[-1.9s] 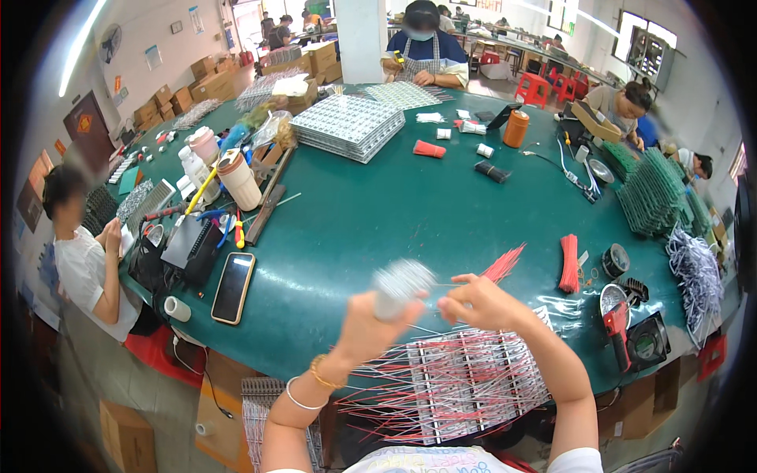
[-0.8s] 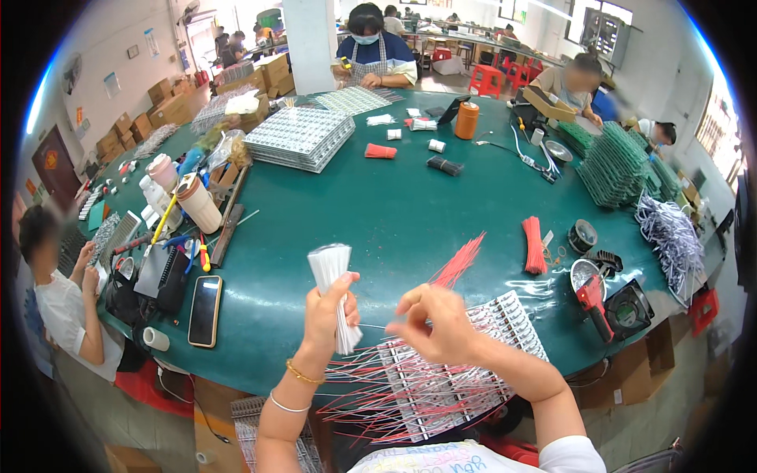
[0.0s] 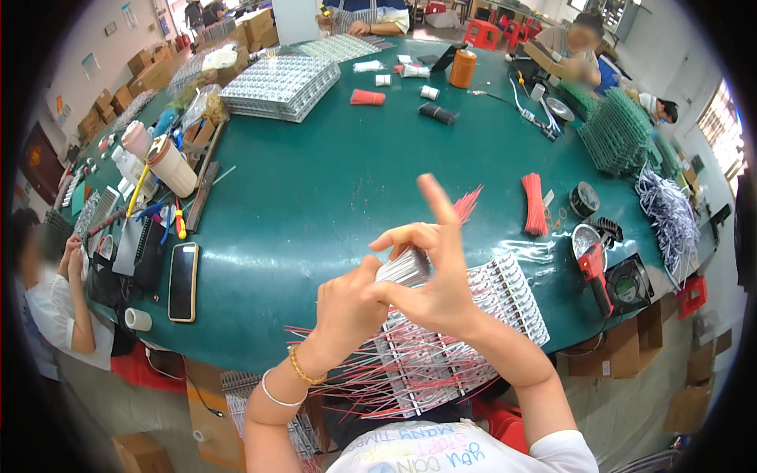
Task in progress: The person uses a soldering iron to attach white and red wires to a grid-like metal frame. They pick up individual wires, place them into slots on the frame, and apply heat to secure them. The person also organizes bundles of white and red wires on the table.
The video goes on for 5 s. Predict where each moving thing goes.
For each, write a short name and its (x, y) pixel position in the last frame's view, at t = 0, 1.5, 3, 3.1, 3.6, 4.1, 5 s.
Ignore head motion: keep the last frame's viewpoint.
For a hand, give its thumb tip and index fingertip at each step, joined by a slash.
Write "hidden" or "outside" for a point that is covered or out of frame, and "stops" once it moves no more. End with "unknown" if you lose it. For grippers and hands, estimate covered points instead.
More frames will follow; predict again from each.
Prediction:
bundle of white wires: (396, 274) (255, 259) stops
thick bundle of red wires: (535, 205) (438, 207) (338, 224) (332, 224) (328, 221) (325, 218) (347, 219)
small bunch of loose red wires: (465, 207) (465, 207) (445, 217) (444, 219) (445, 175) (369, 169) (366, 216)
left hand: (384, 287)/(378, 265) (448, 181)/(459, 188) (353, 217)/(348, 231) (351, 218)/(346, 233) (353, 212)/(347, 225) (345, 195)/(344, 190) (377, 219)/(362, 203)
right hand: (362, 296)/(377, 227) (446, 217)/(447, 204) (438, 229)/(433, 220) (441, 228)/(434, 217) (449, 180)/(446, 179) (368, 163)/(362, 168) (397, 181)/(358, 188)

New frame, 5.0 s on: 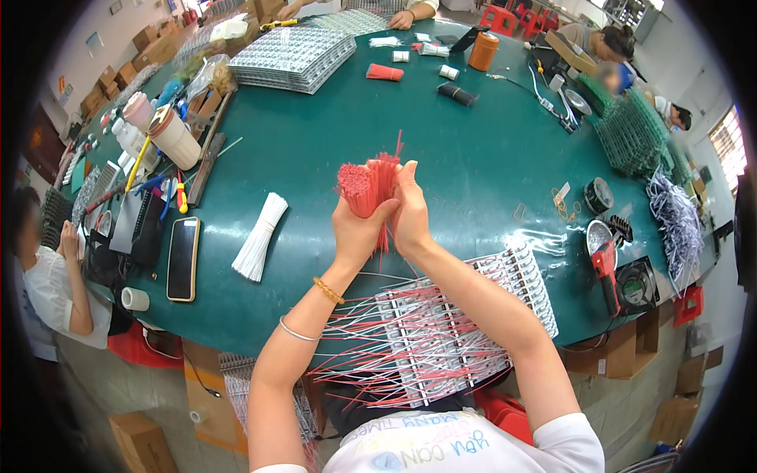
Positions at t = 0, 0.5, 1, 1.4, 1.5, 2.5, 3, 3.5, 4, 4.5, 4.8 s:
thick bundle of red wires: (364, 197) (344, 197) (320, 199) (283, 192) (268, 191) (335, 205) (323, 203) (358, 200) (343, 204) (329, 207) (331, 207)
left hand: (392, 199)/(377, 182) (371, 193)/(338, 168) (339, 182)/(319, 165) (291, 166)/(278, 153) (281, 166)/(268, 153) (349, 183)/(340, 172) (340, 178)/(328, 162) (381, 200)/(363, 177) (373, 197)/(363, 181) (336, 180)/(331, 173) (339, 179)/(335, 174)
right hand: (416, 160)/(374, 165) (407, 148)/(371, 153) (384, 226)/(391, 213) (387, 221)/(394, 215) (378, 216)/(386, 212) (358, 206)/(366, 205) (358, 188)/(359, 163) (372, 146)/(341, 155) (313, 211)/(314, 174) (372, 218)/(374, 212) (391, 181)/(393, 182)

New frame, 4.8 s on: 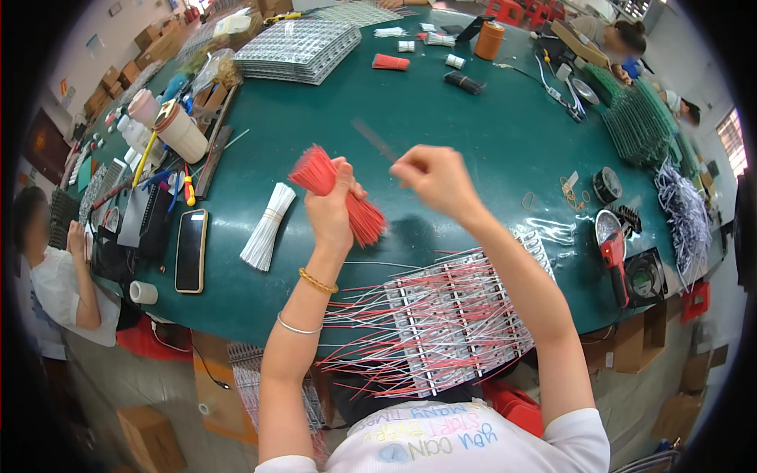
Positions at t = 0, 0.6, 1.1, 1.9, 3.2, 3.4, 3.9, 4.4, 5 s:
thick bundle of red wires: (338, 196) (360, 201) (336, 212) (336, 196) (389, 224) (425, 238) (425, 238) (401, 237) (365, 223)
thin rubber band: (530, 201) (530, 201) (530, 201) (499, 190) (490, 196) (485, 199) (471, 210) (455, 221) hidden
left hand: (346, 168)/(342, 163) (383, 195)/(373, 188) (362, 195)/(358, 197) (360, 186)/(355, 184) (427, 225)/(422, 218) (461, 245)/(457, 226) (444, 257)/(434, 240) (433, 227)/(422, 220) (390, 212)/(387, 221)
right hand: (398, 169)/(400, 170) (369, 153)/(364, 138) (462, 161)/(459, 150) (503, 178)/(500, 183) (474, 202)/(461, 167) (471, 218)/(430, 169) (460, 231)/(456, 221) (511, 184)/(490, 149) (450, 271)/(443, 257)

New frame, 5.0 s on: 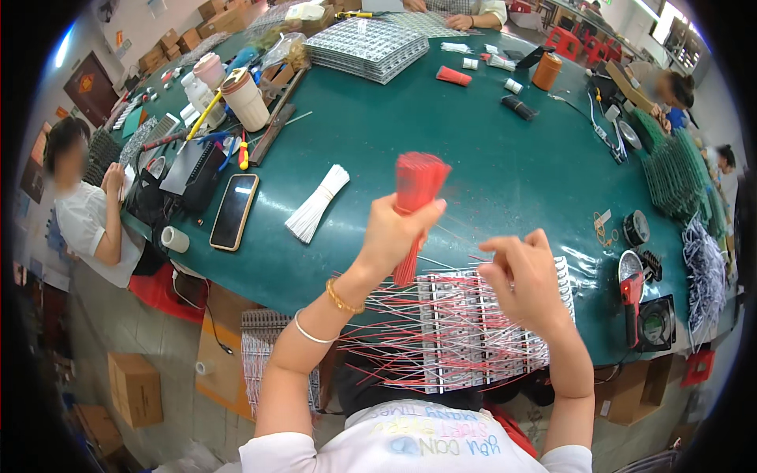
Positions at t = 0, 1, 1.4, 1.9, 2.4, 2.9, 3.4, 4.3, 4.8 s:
bundle of white wires: (318, 202) (318, 202) (318, 202) (318, 202) (318, 202) (318, 202) (300, 167) (291, 164) (291, 164)
thick bundle of red wires: (413, 213) (466, 240) (436, 252) (425, 255) (443, 259) (312, 183) (291, 156) (276, 153) (276, 153)
thin rubber band: hidden (505, 230) (458, 233) (458, 232) hidden hidden hidden hidden hidden
left hand: (438, 208)/(433, 216) (474, 258)/(465, 230) (444, 261)/(445, 238) (431, 261)/(430, 249) (450, 271)/(438, 232) (324, 194)/(302, 163) (303, 181)/(284, 146) (408, 247)/(408, 228) (422, 273)/(405, 273)
right hand: (483, 269)/(479, 256) (474, 261)/(536, 173) (456, 230)/(470, 181) (447, 240)/(477, 179) (456, 251)/(450, 229) (514, 313)/(510, 294) (555, 325)/(549, 324) (500, 382)/(486, 383) (486, 379)/(488, 369)

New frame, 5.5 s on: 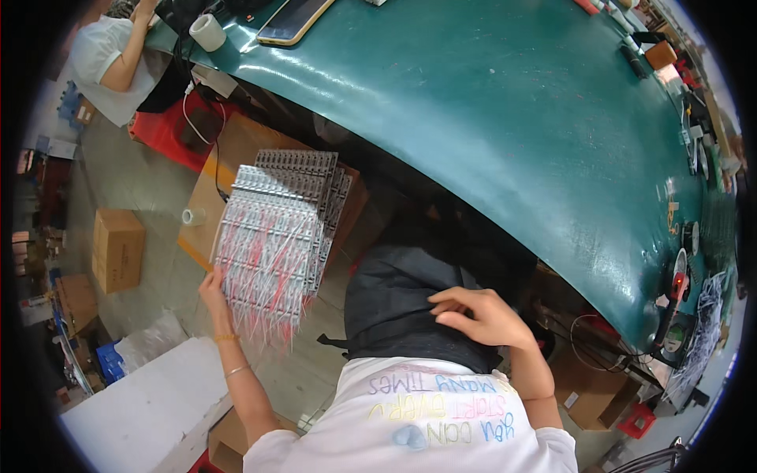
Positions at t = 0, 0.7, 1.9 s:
left hand: (216, 268)/(224, 274) (205, 213)/(201, 211) (411, 116)/(396, 111)
right hand: (441, 317)/(437, 300) (514, 334)/(514, 327) (675, 299)/(679, 295)

